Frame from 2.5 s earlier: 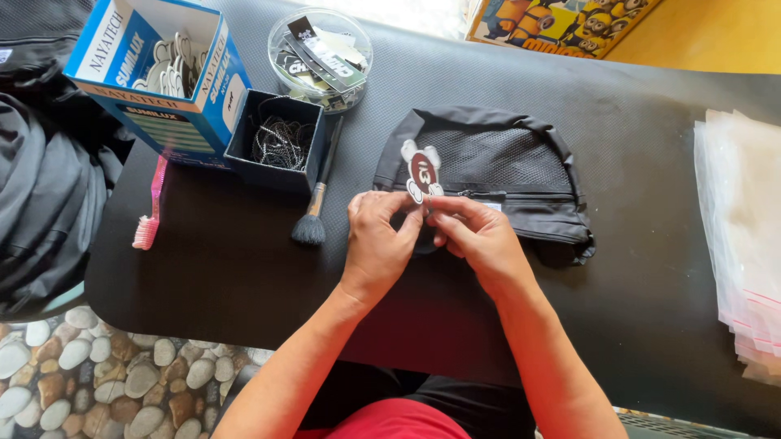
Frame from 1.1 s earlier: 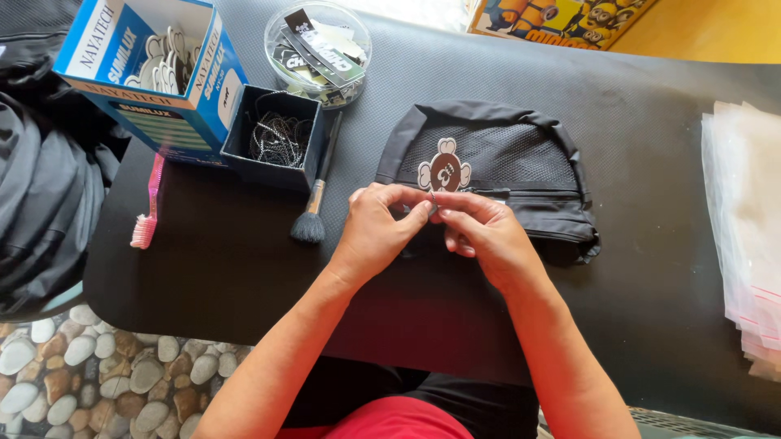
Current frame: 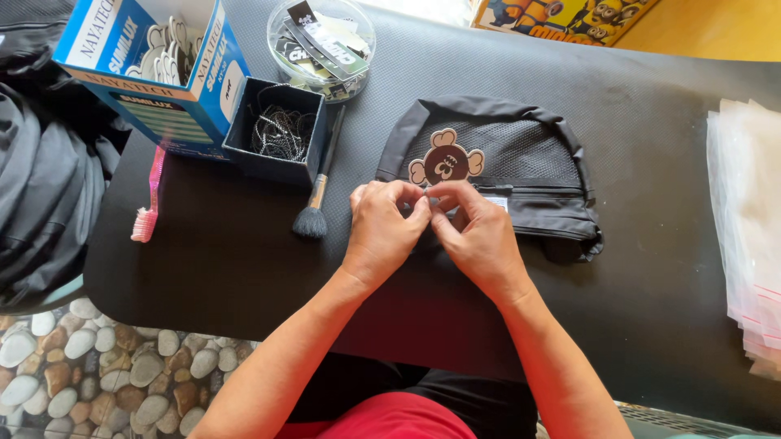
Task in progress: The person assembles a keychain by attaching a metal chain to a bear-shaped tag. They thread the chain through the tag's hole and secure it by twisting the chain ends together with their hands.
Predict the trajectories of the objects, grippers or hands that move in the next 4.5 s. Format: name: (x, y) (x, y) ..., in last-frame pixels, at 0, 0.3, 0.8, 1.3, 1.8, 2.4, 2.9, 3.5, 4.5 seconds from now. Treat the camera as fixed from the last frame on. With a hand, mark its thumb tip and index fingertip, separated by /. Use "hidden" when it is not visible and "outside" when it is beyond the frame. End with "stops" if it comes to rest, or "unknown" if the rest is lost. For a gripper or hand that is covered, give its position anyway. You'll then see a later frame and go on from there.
brown and white bear-shaped tag: (445, 163) (428, 164) (416, 170) (413, 174) (419, 170) (411, 174) (410, 173) (412, 175) (409, 182)
right hand: (435, 217)/(427, 195) (431, 209)/(437, 195) (428, 207)/(427, 202) (452, 192)/(449, 192) (434, 207)/(438, 203) (428, 215)/(432, 217) (429, 205)/(431, 201) (425, 208)/(431, 205) (434, 201)/(433, 200)

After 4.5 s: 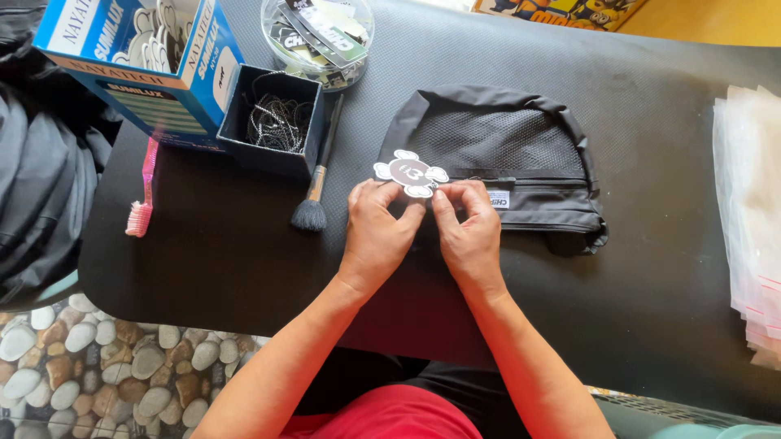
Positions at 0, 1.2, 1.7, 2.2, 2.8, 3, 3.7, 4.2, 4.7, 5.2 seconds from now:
brown and white bear-shaped tag: (410, 173) (408, 171) (409, 170) (412, 168) (408, 170) (412, 169) (415, 171) (427, 160) (434, 154) (439, 153)
left hand: (430, 200)/(418, 202) (422, 190)/(417, 204) (426, 193)/(418, 201) (425, 194)/(422, 198) (426, 196)/(426, 202) (429, 197)/(425, 206) (436, 199)/(424, 206) (425, 183)/(426, 205) (423, 176)/(425, 199) (421, 171)/(426, 190)
right hand: (436, 193)/(435, 191) (428, 195)/(432, 193) (433, 194)/(436, 194) (435, 196)/(439, 192) (430, 199)/(436, 194) (433, 197)/(439, 200) (451, 190)/(445, 193) (455, 185)/(450, 184) (458, 185)/(468, 181) (455, 182)/(459, 172)

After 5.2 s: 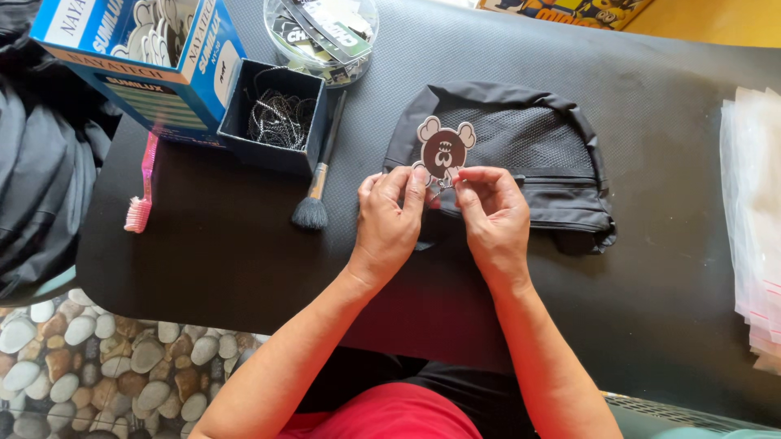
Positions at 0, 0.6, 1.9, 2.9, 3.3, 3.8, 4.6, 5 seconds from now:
brown and white bear-shaped tag: (443, 152) (447, 156) (458, 151) (450, 156) (431, 166) (438, 157) (451, 153) (442, 162)
left hand: (424, 170)/(428, 190) (436, 181)/(433, 194) (448, 202)/(444, 199) (442, 197)/(441, 194) (447, 195)/(437, 191) (439, 195)/(432, 196) (441, 205)/(441, 195) (444, 205)/(446, 198)
right hand: (459, 182)/(462, 172) (462, 175)/(464, 160) (471, 195)/(463, 188) (449, 200)/(447, 187) (444, 200)/(440, 187) (448, 200)/(441, 190) (460, 187)/(453, 193) (468, 186)/(459, 189)

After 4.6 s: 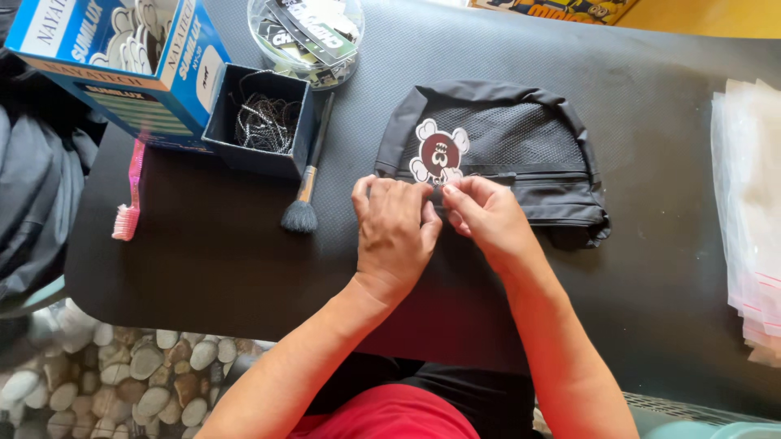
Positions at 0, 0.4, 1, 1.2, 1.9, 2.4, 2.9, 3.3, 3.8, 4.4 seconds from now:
brown and white bear-shaped tag: (439, 154) (430, 163) (435, 161) (427, 163) (428, 162) (434, 165) (433, 162) (434, 159) (444, 164) (458, 160)
small metal ball chain: (439, 187) (446, 189) (451, 189) (444, 189) (436, 198) (431, 202) (438, 197) (432, 204) (436, 205) (448, 194)
left hand: (429, 205)/(429, 196) (433, 206)/(434, 199) (442, 200)/(438, 196) (447, 196)/(428, 206) (429, 194)/(409, 207) (429, 191)/(425, 205) (431, 191)/(428, 209) (429, 185)/(431, 202) (434, 187)/(424, 209) (443, 179)/(447, 179)
right hand: (449, 187)/(443, 193) (456, 186)/(448, 189) (462, 186)/(459, 188) (451, 193)/(447, 193) (441, 206)/(440, 201) (439, 220)/(438, 214) (456, 198)/(450, 196) (440, 215)/(437, 211) (442, 211)/(441, 207) (465, 193)/(460, 189)

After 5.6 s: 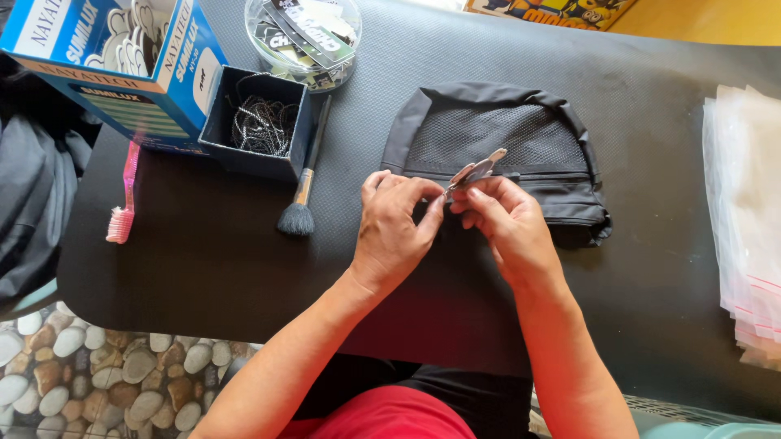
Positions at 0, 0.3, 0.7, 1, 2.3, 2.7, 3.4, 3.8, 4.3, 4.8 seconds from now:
brown and white bear-shaped tag: (476, 171) (477, 184) (485, 185) (485, 174) (459, 167) (465, 169) (463, 167) (463, 165) (466, 166) (472, 161)
left hand: (443, 200)/(441, 198) (441, 195)/(437, 193) (445, 197)/(444, 196) (443, 200)/(443, 195) (443, 195)/(437, 194) (442, 192)/(440, 190) (440, 190)/(438, 188) (441, 189)/(438, 188) (442, 185)/(442, 183) (447, 188)/(442, 181)
right hand: (470, 190)/(466, 190) (470, 208)/(468, 204) (469, 195)/(462, 194) (470, 188)/(459, 186) (449, 189)/(450, 188) (443, 200)/(443, 196) (454, 198)/(464, 166) (449, 190)/(456, 167) (448, 192)/(447, 185) (462, 189)/(454, 186)

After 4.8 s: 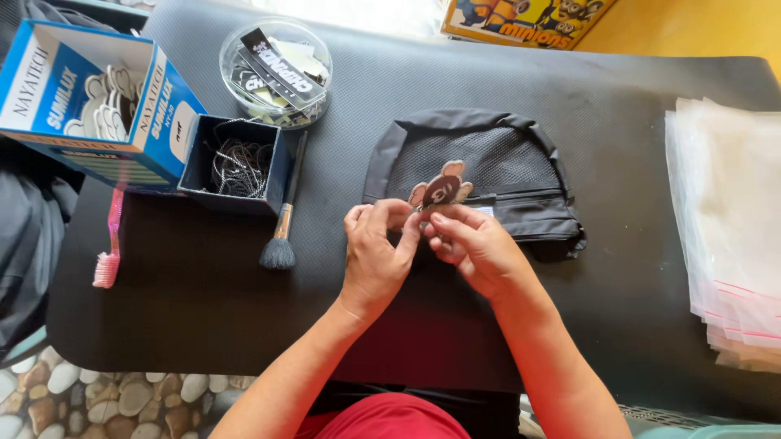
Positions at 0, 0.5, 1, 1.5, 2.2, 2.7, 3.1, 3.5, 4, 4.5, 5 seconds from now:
brown and white bear-shaped tag: (441, 190) (438, 199) (426, 201) (420, 196) (425, 193) (425, 194) (419, 189) (424, 203) (430, 196) stops
small metal ball chain: (421, 213) (423, 223) (423, 218) (419, 223) (421, 220) (419, 220) (418, 220) (425, 229) (415, 225) stops
left hand: (417, 218)/(412, 212) (420, 229)/(419, 227) (422, 226)/(417, 226) (423, 227)/(414, 232) (418, 230)/(413, 228) (417, 232)/(413, 230) (418, 229)/(415, 226) (421, 224)/(403, 212) (414, 209)/(417, 215) stops
right hand: (434, 216)/(427, 212) (423, 225)/(416, 213) (429, 232)/(418, 220) (421, 234)/(418, 222) (420, 233)/(422, 215) (421, 234)/(417, 218) (423, 232)/(418, 218) (434, 219)/(426, 212) (414, 231)/(422, 221) (418, 222)/(424, 222) (417, 225)/(419, 225)

